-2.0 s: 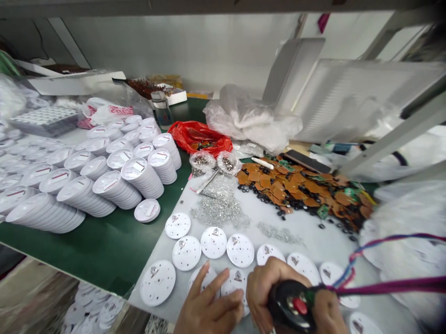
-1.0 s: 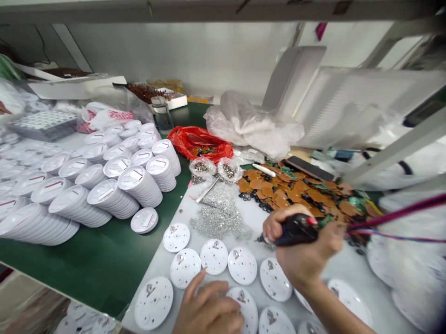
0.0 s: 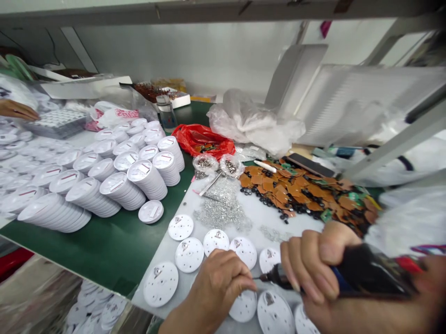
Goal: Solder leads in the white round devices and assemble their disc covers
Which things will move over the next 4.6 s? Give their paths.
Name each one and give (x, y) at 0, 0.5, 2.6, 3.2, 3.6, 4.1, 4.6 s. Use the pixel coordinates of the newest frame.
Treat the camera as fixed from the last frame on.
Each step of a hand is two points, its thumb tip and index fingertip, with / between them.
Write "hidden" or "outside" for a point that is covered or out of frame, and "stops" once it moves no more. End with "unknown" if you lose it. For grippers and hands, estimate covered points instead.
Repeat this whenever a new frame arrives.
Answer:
black electric screwdriver: (352, 274) (351, 293) (293, 221) (303, 220) (305, 225) (283, 250) (265, 265)
left hand: (258, 279)/(250, 288) (249, 288)/(249, 306) (234, 275)/(243, 265) (245, 232)/(241, 235) (236, 235)/(236, 238) (231, 266)/(224, 269) (229, 286)/(221, 291)
right hand: outside/(341, 272) (406, 267)/(329, 294) (351, 204)/(281, 215) (378, 201)/(291, 211) (393, 206)/(292, 218) (355, 212)/(273, 244) (324, 221)/(250, 268)

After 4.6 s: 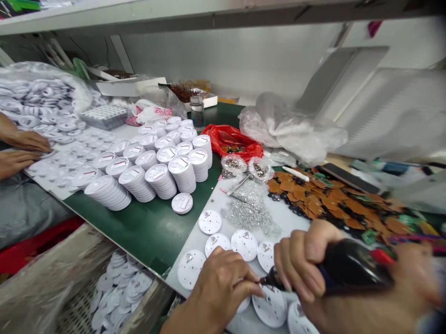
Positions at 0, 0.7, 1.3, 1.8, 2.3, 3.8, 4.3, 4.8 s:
black electric screwdriver: (338, 268) (284, 284) (296, 247) (304, 221) (293, 214) (246, 262) (280, 241) (240, 199)
left hand: (260, 286)/(254, 289) (235, 308)/(240, 308) (234, 317)/(239, 303) (247, 274)/(250, 260) (242, 252)/(249, 251) (231, 306)/(238, 300) unknown
right hand: (418, 235)/(321, 268) (318, 266)/(261, 286) unknown

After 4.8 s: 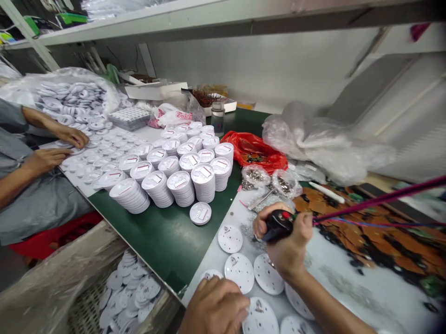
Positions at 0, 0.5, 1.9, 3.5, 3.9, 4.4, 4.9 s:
black electric screwdriver: (279, 225) (308, 254) (258, 297) (240, 309) (283, 256) (299, 238) (302, 251)
left hand: (240, 304)/(246, 308) (248, 268)/(241, 270) (216, 297)/(221, 301) (207, 311)/(219, 305) (210, 311)/(218, 308) (217, 285)/(227, 283) (247, 266)/(244, 270)
right hand: (306, 208)/(266, 219) (380, 224)/(294, 248) (294, 273)/(230, 300) (259, 283)/(216, 317) (327, 246)/(256, 255) (341, 216)/(278, 232) (372, 218)/(286, 245)

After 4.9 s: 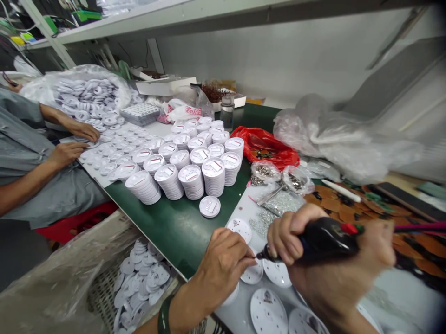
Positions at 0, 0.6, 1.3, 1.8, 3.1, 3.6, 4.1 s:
black electric screwdriver: (321, 241) (238, 266) (205, 262) (205, 309) (396, 170) (379, 183) (407, 214)
left hand: (257, 258)/(253, 261) (220, 311)/(226, 306) (218, 305)/(229, 304) (211, 307)/(230, 303) (245, 239)/(247, 248) (247, 230)/(256, 219) (236, 245)/(246, 227)
right hand: (400, 210)/(303, 235) (293, 230)/(234, 259) (235, 242)/(202, 266) (224, 289)/(194, 296) (384, 162)/(392, 158) (352, 188)/(374, 180) (377, 239)/(403, 225)

